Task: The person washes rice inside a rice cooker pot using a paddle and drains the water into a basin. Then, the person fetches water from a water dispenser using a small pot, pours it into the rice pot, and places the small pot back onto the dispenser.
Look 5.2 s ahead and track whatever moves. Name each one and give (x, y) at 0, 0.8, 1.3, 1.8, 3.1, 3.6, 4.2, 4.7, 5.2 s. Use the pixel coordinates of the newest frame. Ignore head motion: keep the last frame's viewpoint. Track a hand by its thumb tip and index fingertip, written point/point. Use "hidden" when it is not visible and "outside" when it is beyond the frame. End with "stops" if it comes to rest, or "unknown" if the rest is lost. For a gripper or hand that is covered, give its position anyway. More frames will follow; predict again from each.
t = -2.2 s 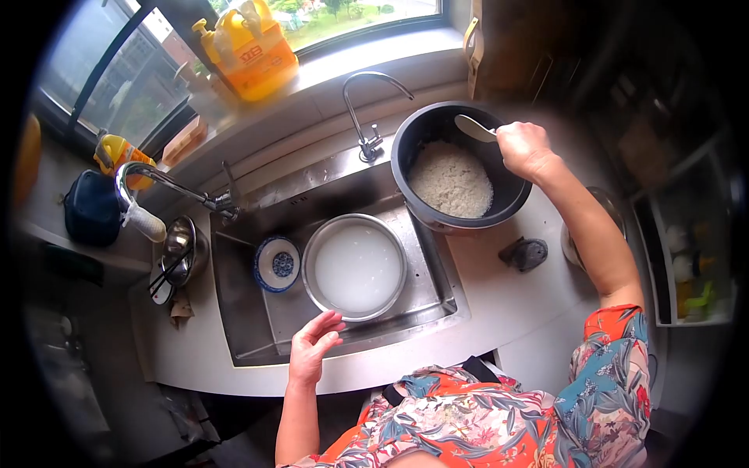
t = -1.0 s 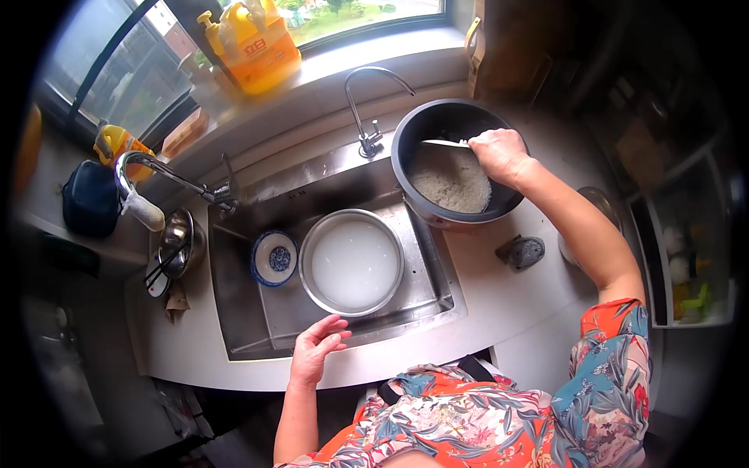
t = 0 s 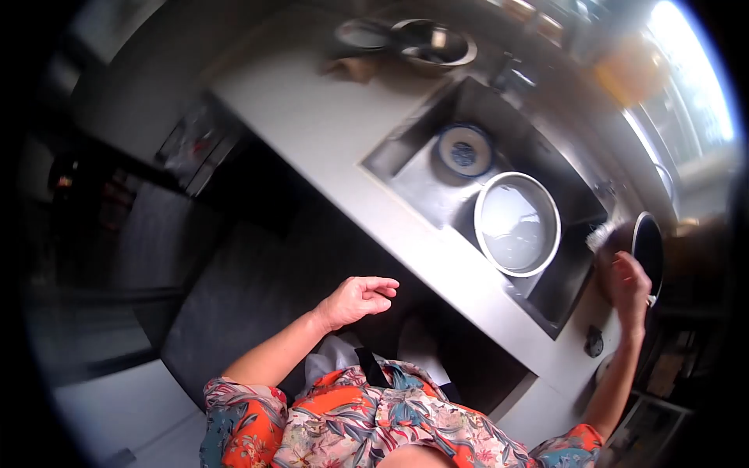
left hand: (388, 303)/(397, 285) (180, 339)/(182, 329) (193, 390)/(196, 388) (114, 184)/(117, 183) (176, 26)/(180, 26) (180, 15)/(183, 17) outside stops
right hand: (618, 266)/(620, 253) (357, 296)/(363, 291) (193, 303)/(208, 305) (142, 188)/(147, 195) (198, 18)/(202, 20) outside outside outside outside

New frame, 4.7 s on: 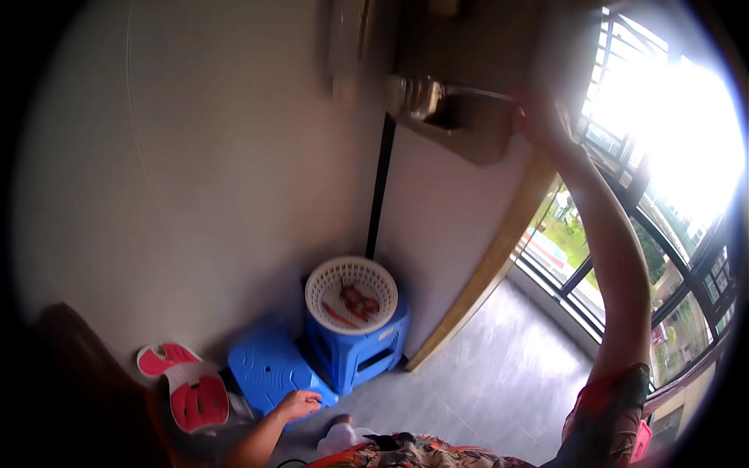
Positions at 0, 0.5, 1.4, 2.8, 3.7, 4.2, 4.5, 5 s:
small steel saucepan with handle: (421, 99) (414, 94) (512, 148) hidden hidden hidden hidden hidden
left hand: (320, 407)/(320, 398) (294, 364)/(295, 359) (322, 376)/(326, 371) outside unknown
right hand: (515, 106)/(512, 95) (471, 106)/(483, 101) (578, 200)/(596, 201) unknown

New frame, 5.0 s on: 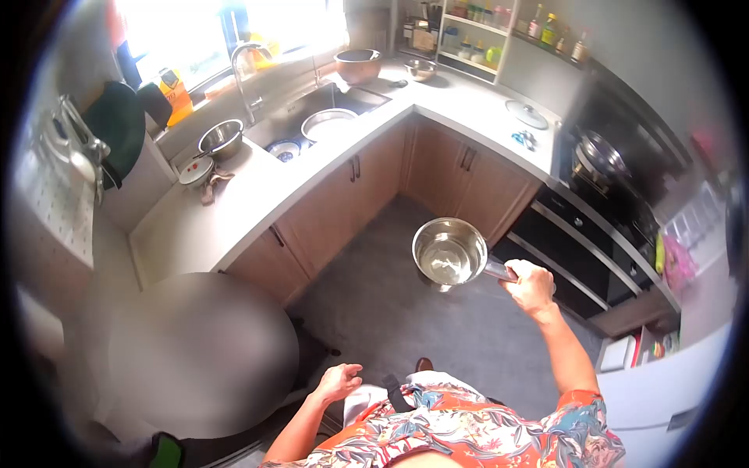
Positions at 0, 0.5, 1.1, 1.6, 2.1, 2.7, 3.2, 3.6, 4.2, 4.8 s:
white rice paddle: hidden (365, 53) (365, 53) (365, 53) (365, 53) (365, 53) (365, 53) (365, 53) (366, 62) (367, 71)
small steel saucepan with handle: (449, 253) (381, 105) (342, 54) (344, 47) (344, 45) (345, 45) (346, 44) (347, 37) (336, 40) (339, 38)
left hand: (359, 380)/(359, 367) (325, 222)/(324, 219) (342, 142)/(337, 145) (349, 125)/(343, 127) (350, 124)/(344, 126) (351, 123)/(345, 125) (353, 119)/(347, 121) (366, 64)/(365, 67) (354, 50)/(358, 49) (353, 48)/(352, 50)
right hand: (503, 281)/(509, 271) (420, 110)/(422, 104) (373, 54)/(371, 52) (371, 48)/(369, 49) (370, 46)/(370, 48) (372, 45)/(372, 48) (372, 43)/(371, 45) (375, 42)/(365, 42) (364, 42)/(360, 44) (373, 66)/(371, 68)

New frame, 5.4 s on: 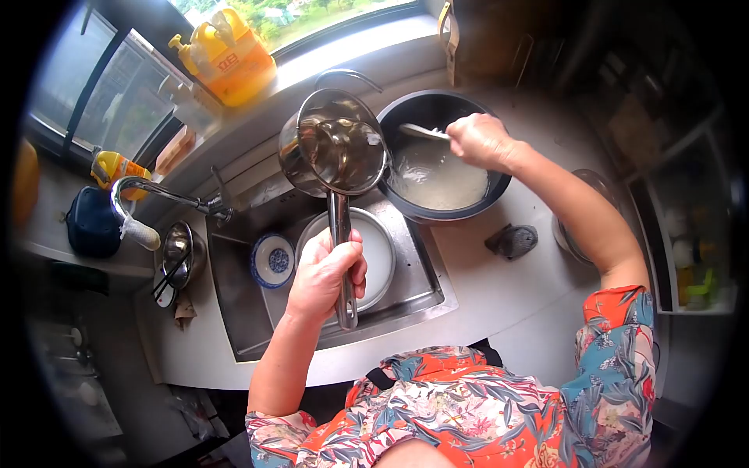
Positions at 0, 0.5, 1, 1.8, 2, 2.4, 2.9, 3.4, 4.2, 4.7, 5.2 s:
white rice paddle: (427, 132) (443, 195) (450, 157) (448, 164) (445, 140) (457, 200) (468, 177) (471, 185) (451, 136) (451, 193) (443, 196)
small steel saucepan with handle: (334, 143) (339, 146) (299, 204) (263, 264) (264, 272) (287, 229) (354, 143) (346, 139) (272, 266) (282, 276) (290, 298)
left hand: (358, 243)/(359, 242) (354, 251)/(357, 247) (308, 305)/(318, 299) (281, 351)/(290, 345) (281, 355)/(291, 351) (303, 330)/(311, 325) (374, 255)/(372, 254) (360, 252)/(363, 250) (284, 356)/(295, 353) (293, 364)/(303, 359) (301, 377)/(309, 373)
right hand: (457, 143)/(456, 142) (471, 183)/(473, 184) (482, 160)/(479, 160) (482, 156)/(480, 157) (478, 144)/(477, 145) (481, 191)/(479, 190) (499, 168)/(496, 166) (494, 181)/(494, 183) (482, 138)/(479, 140) (485, 183)/(483, 184) (457, 191)/(478, 181)

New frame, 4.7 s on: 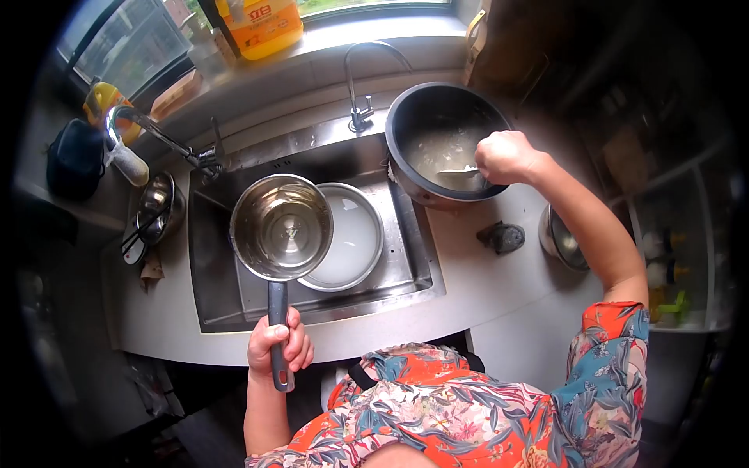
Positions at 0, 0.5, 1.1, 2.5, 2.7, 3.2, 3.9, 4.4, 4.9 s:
small steel saucepan with handle: (282, 227) (282, 256) (195, 390) outside outside (148, 467) (92, 405) (73, 358) (63, 303)
left hand: (281, 328)/(292, 324) (285, 348)/(294, 343) (229, 454)/(235, 449) outside outside outside (97, 409)/(98, 407) (76, 355)/(77, 354) (63, 303)/(65, 301)
right hand: (494, 169)/(490, 170) (465, 172)/(485, 167) (481, 147)/(477, 142) (198, 380)/(201, 377) (193, 404)/(197, 402) (160, 439)/(161, 438) (106, 385)/(108, 383) (77, 360)/(77, 355) (66, 303)/(64, 298)

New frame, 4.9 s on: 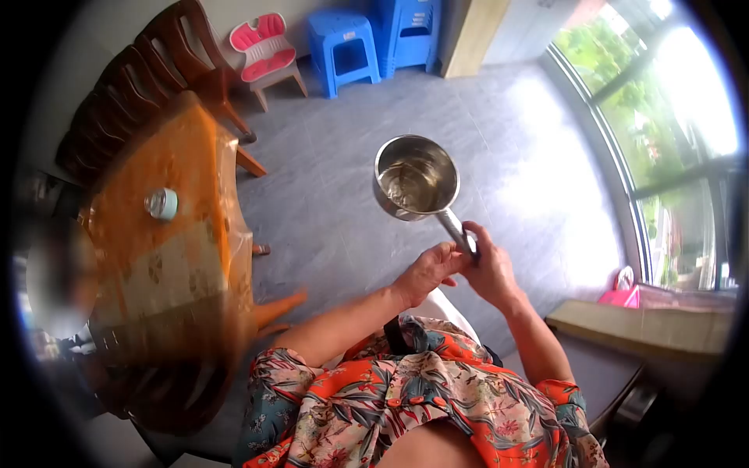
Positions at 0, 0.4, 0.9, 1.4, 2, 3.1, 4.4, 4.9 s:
small steel saucepan with handle: (415, 178) (455, 27) outside outside outside outside outside hidden
left hand: (465, 255)/(468, 253) (344, 122)/(347, 125) (363, 26)/(365, 30) (335, 46)/(335, 48) (326, 19)/(326, 20) unknown
right hand: (461, 260)/(467, 226) (504, 61)/(501, 47) outside outside outside outside unknown

